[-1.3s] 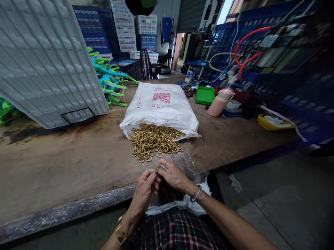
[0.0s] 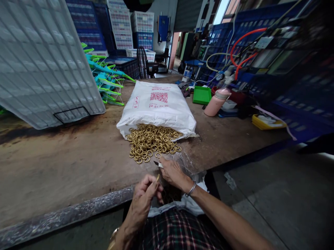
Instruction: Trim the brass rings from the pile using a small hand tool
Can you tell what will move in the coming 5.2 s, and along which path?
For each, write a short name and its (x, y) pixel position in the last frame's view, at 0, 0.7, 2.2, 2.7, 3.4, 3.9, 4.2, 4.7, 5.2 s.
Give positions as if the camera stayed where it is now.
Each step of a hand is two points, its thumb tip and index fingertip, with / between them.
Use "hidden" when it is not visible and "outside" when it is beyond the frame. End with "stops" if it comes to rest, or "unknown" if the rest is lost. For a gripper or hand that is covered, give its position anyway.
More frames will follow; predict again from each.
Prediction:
small trimming knife with white handle: (159, 165) (159, 156) (159, 173) (156, 173) (150, 154) (155, 157) (154, 169) (156, 161) (156, 168)
brass ring: (158, 178) (146, 182) hidden hidden hidden hidden hidden hidden hidden
brass ring: hidden hidden (155, 172) (153, 173) (146, 186) (143, 182) hidden hidden hidden
left hand: (157, 179)/(158, 186) (147, 171)/(146, 175) (156, 169)/(154, 174) (155, 169)/(153, 175) (148, 170)/(150, 175) (145, 169)/(144, 172) (149, 165)/(150, 170) (151, 168)/(152, 172) (150, 166)/(151, 174)
right hand: (162, 169)/(159, 164) (160, 158)/(161, 155) (161, 175)/(157, 174) (161, 176)/(156, 172) (153, 156)/(153, 153) (156, 158)/(154, 156) (158, 170)/(152, 167) (151, 164)/(153, 170) (156, 169)/(154, 172)

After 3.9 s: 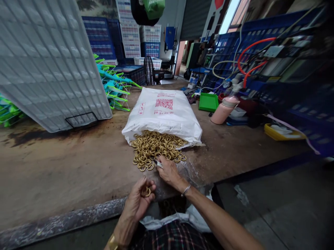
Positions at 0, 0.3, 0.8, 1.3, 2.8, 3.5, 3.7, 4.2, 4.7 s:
small trimming knife with white handle: (159, 165) (158, 178) (160, 170) (160, 177) (164, 163) (161, 167) (162, 167) (162, 173) (158, 177)
brass ring: hidden hidden hidden hidden (158, 170) (155, 175) (155, 176) (154, 175) (154, 177)
left hand: (148, 177)/(147, 181) (153, 175)/(153, 180) (155, 177)/(155, 181) (153, 175)/(154, 183) (153, 177)/(152, 179) (156, 175)/(156, 179) (156, 175)/(156, 179) (153, 175)/(152, 181) (154, 176)/(154, 182)
right hand: (160, 166)/(158, 164) (161, 180)/(156, 176) (155, 172)/(156, 179) (160, 178)/(158, 181) (161, 167)/(159, 166) (156, 171)/(158, 177) (156, 171)/(159, 177) (158, 173)/(157, 178) (159, 179)/(156, 182)

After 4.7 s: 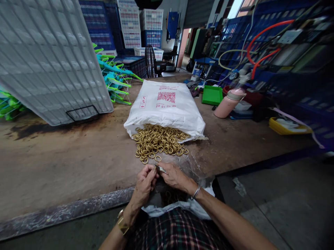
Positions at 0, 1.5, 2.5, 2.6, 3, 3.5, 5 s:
small trimming knife with white handle: (161, 169) (162, 165) (163, 166) (160, 171) (159, 171) (159, 159) (168, 164)
brass ring: (157, 169) (154, 170) (155, 169) (155, 169) (154, 172) (171, 198) hidden
left hand: (157, 168)/(156, 174) (154, 166)/(154, 171) (156, 169)/(155, 174) (155, 168)/(154, 174) (156, 168)/(154, 177) (174, 195)/(170, 205) (172, 196)/(171, 203)
right hand: (162, 171)/(158, 174) (156, 166)/(155, 166) (161, 168)/(160, 172) (162, 172)/(159, 175) (164, 175)/(157, 175) (163, 163)/(160, 161) (164, 164)/(163, 164)

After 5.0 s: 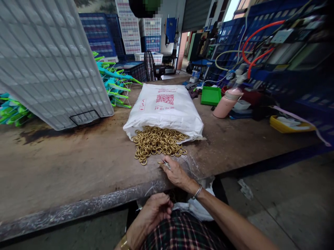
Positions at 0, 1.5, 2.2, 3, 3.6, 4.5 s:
small trimming knife with white handle: (166, 165) (168, 176) (167, 175) (182, 153) (178, 168) (172, 168)
brass ring: (161, 165) (164, 176) (165, 179) (161, 186) hidden hidden
left hand: (170, 196)/(169, 203) (164, 174)/(164, 179) (169, 180)/(168, 188) (162, 174)/(162, 181) (163, 168)/(162, 165) (166, 173)/(165, 180)
right hand: (163, 165)/(162, 165) (173, 181)/(168, 180) (174, 178)/(169, 174) (184, 155)/(181, 153) (172, 168)/(172, 172) (166, 169)/(168, 174)

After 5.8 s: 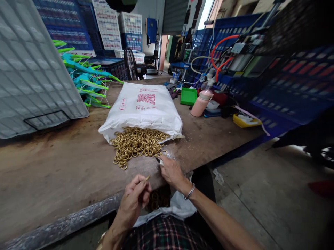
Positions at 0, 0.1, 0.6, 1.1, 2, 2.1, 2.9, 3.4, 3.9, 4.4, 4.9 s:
small trimming knife with white handle: (160, 162) (165, 157) (167, 153) (155, 164) (150, 166) (150, 166) (151, 168) (160, 155) (152, 165) (149, 170) (149, 168)
brass ring: (147, 178) (145, 179) (138, 188) hidden hidden hidden hidden hidden hidden hidden hidden
brass ring: hidden hidden hidden (146, 172) (141, 175) (141, 174) (146, 179) (137, 191) hidden hidden hidden
brass ring: hidden hidden hidden hidden hidden hidden hidden (157, 156) (143, 173) (140, 177) (140, 177)
left hand: (147, 179)/(146, 188) (145, 177)/(146, 186) (141, 177)/(142, 181) (143, 178)/(144, 173) (141, 175)/(142, 183) (139, 175)/(141, 182) (145, 181)/(145, 189) (142, 175)/(145, 172) (140, 173)/(139, 174) (141, 175)/(140, 183) (139, 177)/(141, 185)
right hand: (163, 165)/(160, 161) (166, 159)/(163, 156) (167, 154)/(166, 153) (147, 168)/(146, 168) (142, 168)/(145, 177) (143, 168)/(145, 175) (154, 171)/(150, 169) (159, 156)/(159, 153) (147, 170)/(145, 170) (141, 173)/(145, 179) (142, 170)/(144, 180)

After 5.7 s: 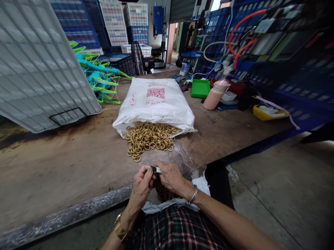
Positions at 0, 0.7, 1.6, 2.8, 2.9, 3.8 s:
small trimming knife with white handle: (157, 170) (168, 153) (165, 149) (158, 158) (158, 159) (154, 169)
brass ring: (152, 171) (153, 171) (148, 179) hidden hidden hidden
right hand: (162, 173)/(157, 171) (170, 155)/(166, 152) (167, 151)/(162, 148) (151, 162)/(153, 165) (151, 161)/(153, 166) (158, 172)/(152, 171)

